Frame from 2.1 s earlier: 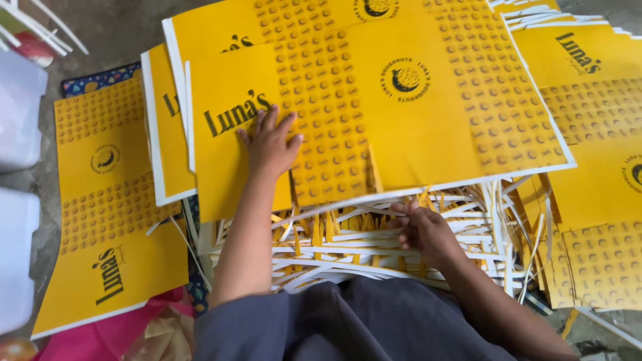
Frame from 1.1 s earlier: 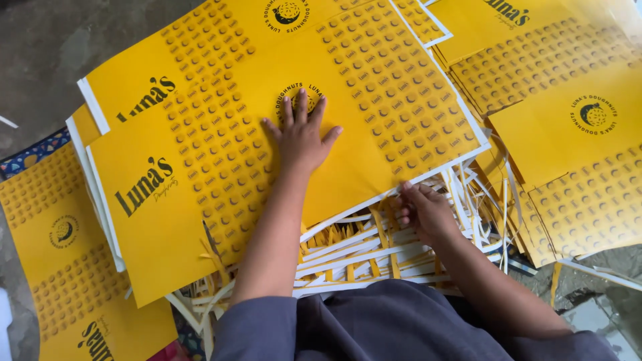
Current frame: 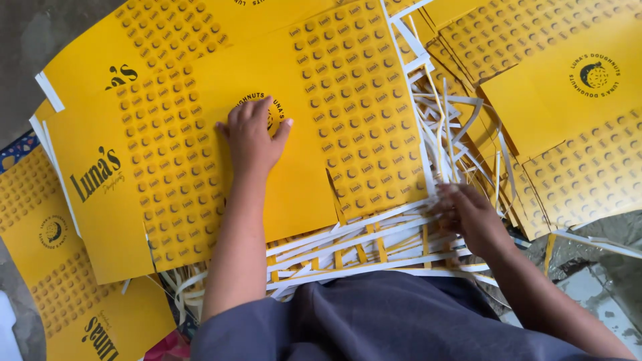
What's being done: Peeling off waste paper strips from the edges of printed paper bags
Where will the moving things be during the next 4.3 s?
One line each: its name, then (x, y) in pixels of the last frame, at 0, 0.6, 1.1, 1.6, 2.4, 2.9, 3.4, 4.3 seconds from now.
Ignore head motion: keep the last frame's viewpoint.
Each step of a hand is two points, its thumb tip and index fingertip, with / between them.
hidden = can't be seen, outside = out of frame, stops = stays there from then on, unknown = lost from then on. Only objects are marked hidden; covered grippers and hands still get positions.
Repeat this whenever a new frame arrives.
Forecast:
yellow Luna's printed paper bag sheet: (236, 145) (227, 146) (224, 147) (223, 148) (227, 156) (231, 158) (224, 161) (369, 78)
white paper edge strip: (426, 201) (440, 212) (421, 214) (437, 198) (409, 170) (408, 168) (424, 152) hidden
left hand: (285, 124)/(270, 101) (300, 114)/(274, 84) (296, 131)/(277, 99) (297, 133)/(278, 102) (299, 140)/(281, 106) (300, 140)/(283, 106) (300, 140)/(283, 108) (386, 146)/(376, 100)
right hand: (451, 186)/(444, 186) (441, 222)/(446, 239) (419, 192)/(423, 191) (432, 190)/(433, 207) (400, 155)/(409, 173) (391, 158)/(404, 174) (428, 129)/(432, 124) (581, 161)/(574, 164)

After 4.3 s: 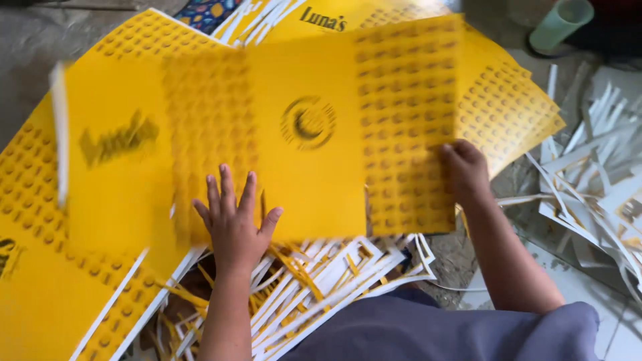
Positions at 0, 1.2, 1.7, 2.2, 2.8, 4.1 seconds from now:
yellow Luna's printed paper bag sheet: (261, 140) (160, 342) stops
yellow Luna's printed paper bag sheet: (45, 206) (45, 206) (45, 206) (38, 261) (43, 264) (127, 251)
white paper edge strip: hidden (155, 231) (155, 231) (155, 231) outside (240, 338)
left hand: (279, 208)/(252, 174) (180, 291)/(130, 276) (145, 326)/(100, 321) outside outside outside
right hand: (443, 149)/(441, 152) (410, 166)/(428, 150) (243, 241)/(219, 213) (176, 291)/(151, 265) (167, 271)/(154, 255) (130, 297)/(110, 279)

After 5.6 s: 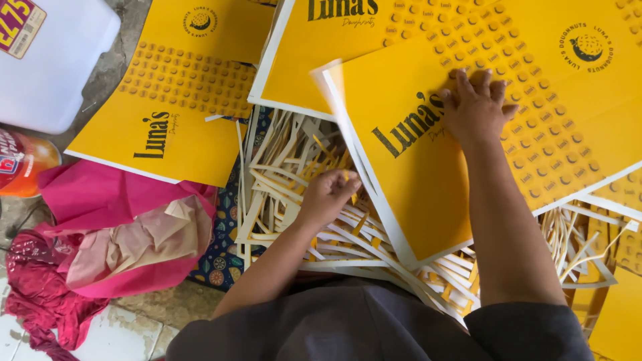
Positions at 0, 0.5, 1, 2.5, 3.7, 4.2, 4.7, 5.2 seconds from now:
yellow Luna's printed paper bag sheet: (512, 100) (509, 91) (534, 89) (538, 106) (509, 147) (491, 159) (481, 152) (454, 139)
white paper edge strip: (376, 196) (379, 203) (360, 178) (441, 194) (473, 242) (458, 263) (447, 273) (470, 281)
left hand: (358, 185)/(355, 183) (377, 195)/(365, 207) (363, 180)/(367, 189) (423, 111)/(418, 72) (371, 105)/(374, 77) (510, 144)/(506, 108) (495, 143)/(497, 107) (463, 130)/(472, 101)
right hand: (445, 92)/(460, 72) (470, 122)/(469, 100) (469, 91)/(474, 76) (429, 195)/(406, 196) (492, 239)/(474, 244) (460, 256)/(440, 256) (445, 268)/(428, 273) (503, 307)/(482, 297)

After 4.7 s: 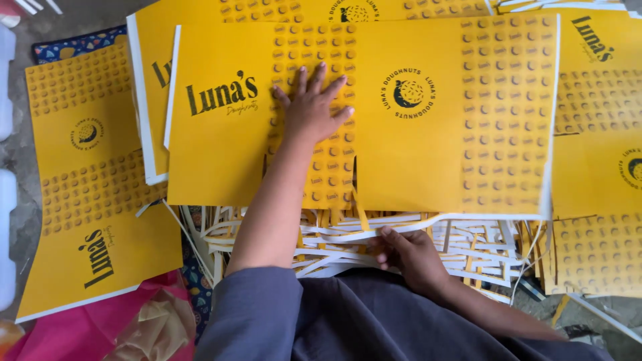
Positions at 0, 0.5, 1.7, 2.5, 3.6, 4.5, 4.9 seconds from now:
yellow Luna's printed paper bag sheet: (359, 115) (336, 116) (324, 114) (316, 116) (317, 116) (312, 121) (313, 120)
white paper edge strip: (401, 229) (438, 220) (480, 247) (441, 257) (403, 252) (395, 253) (395, 253)
left hand: (354, 106)/(343, 74) (327, 109)/(323, 80) (323, 104)/(311, 79) (314, 109)/(305, 82) stops
right hand: (384, 229)/(375, 241) (455, 232)/(438, 233) (501, 239)/(493, 246) (479, 247)/(489, 262) (487, 211)/(499, 222) (491, 173)/(486, 174) (529, 132)/(505, 133)

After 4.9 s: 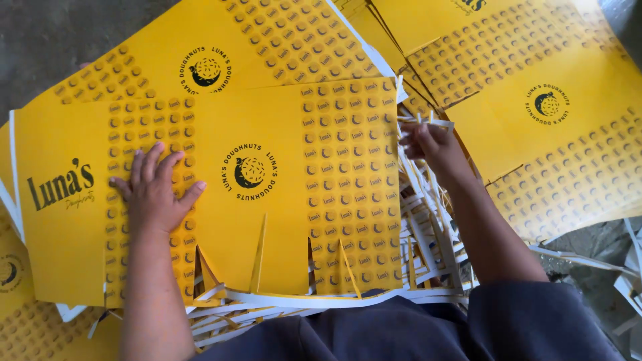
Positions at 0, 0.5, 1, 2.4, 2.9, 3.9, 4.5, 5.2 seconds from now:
yellow Luna's printed paper bag sheet: (206, 193) (205, 194) (203, 176) (504, 93) (543, 93) (416, 146) stops
white paper edge strip: (331, 302) (331, 302) (331, 302) (331, 302) (331, 302) (350, 351) (236, 323) (286, 229)
left hand: (201, 184)/(182, 156) (200, 185)/(179, 157) (189, 160)/(165, 142) (337, 281)/(341, 255) (334, 278)/(337, 252) outside outside (278, 260)/(262, 237)
right hand: (420, 125)/(403, 129) (406, 97)/(401, 112) (408, 160)/(405, 147) (574, 225)/(567, 223) (556, 231)/(548, 230) (397, 332)/(371, 314) (374, 238)/(349, 218) (296, 233)/(290, 205)

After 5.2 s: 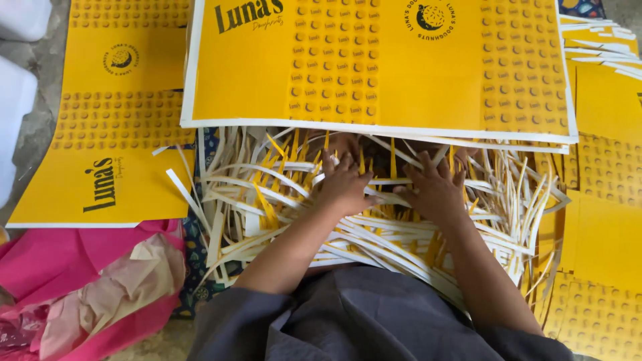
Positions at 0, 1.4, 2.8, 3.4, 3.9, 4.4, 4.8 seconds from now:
yellow Luna's printed paper bag sheet: (379, 55) (379, 55) (379, 31) (377, 38) (378, 28) (405, 72) (404, 79)
left hand: (383, 198)/(373, 173) (281, 139)/(286, 109) (271, 125)/(287, 113) (303, 105)/(298, 107) (304, 96)/(301, 89) (180, 135)/(245, 121) (291, 184)/(287, 173)
right hand: (397, 191)/(406, 166) (393, 138)/(398, 108) (408, 102)/(407, 99) (378, 121)/(379, 103) (404, 99)/(395, 91) (482, 139)/(461, 135) (506, 124)/(493, 102)

